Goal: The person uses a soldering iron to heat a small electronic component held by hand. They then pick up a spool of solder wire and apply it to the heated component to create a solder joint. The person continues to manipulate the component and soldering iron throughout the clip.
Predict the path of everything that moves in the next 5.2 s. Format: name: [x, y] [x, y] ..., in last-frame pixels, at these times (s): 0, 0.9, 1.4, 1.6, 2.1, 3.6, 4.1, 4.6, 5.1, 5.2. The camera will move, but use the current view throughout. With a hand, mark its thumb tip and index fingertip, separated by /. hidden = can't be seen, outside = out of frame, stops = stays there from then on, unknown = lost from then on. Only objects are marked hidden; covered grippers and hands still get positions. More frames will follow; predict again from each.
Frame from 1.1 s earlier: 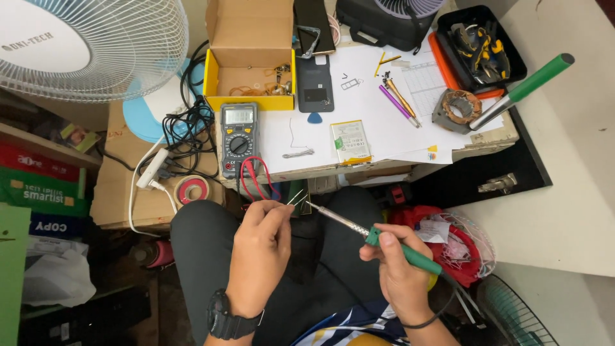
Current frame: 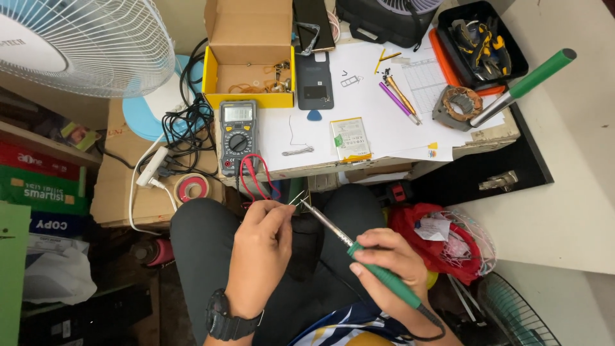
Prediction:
green-handled soldering iron: [357, 252] [348, 269] [352, 265] [373, 249] [416, 227] hidden hidden hidden [375, 172] [406, 199]
metal tweezers: [292, 204] [294, 205] [298, 205] [286, 181] hidden hidden hidden hidden [292, 127] [292, 127]
left hand: [287, 217]/[293, 209] [289, 217]/[296, 209] [291, 216]/[299, 207] [280, 195]/[286, 181] [289, 139]/[297, 133] outside outside outside [258, 128]/[269, 120] [284, 192]/[294, 185]
right hand: [351, 264]/[355, 255] [342, 289]/[336, 285] [350, 283]/[341, 282] [366, 263]/[369, 260] [408, 238]/[419, 232] unknown

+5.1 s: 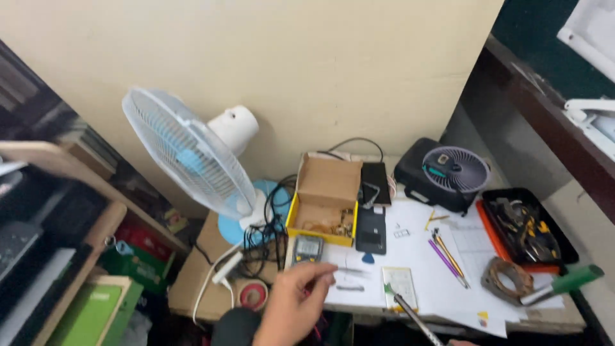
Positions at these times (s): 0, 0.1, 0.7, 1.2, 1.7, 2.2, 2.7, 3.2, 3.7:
green-handled soldering iron: [423, 329] outside outside outside outside [467, 337] [451, 340] [458, 320] [442, 293]
small coil of solder wire: [350, 288] [350, 288] [350, 288] [350, 288] [350, 288] [349, 288] [347, 288] [346, 287] [343, 274]
left hand: [328, 277]/[337, 271] [336, 330]/[345, 324] outside [336, 345]/[342, 339] [350, 319]/[354, 308] [359, 289]/[360, 288] [325, 250]/[328, 252] [368, 296]/[349, 268] [362, 274]/[347, 261]
right hand: [444, 338]/[454, 321] outside outside outside outside [475, 339]/[472, 332] [459, 341]/[455, 334] [468, 319]/[461, 311] [451, 290]/[445, 285]

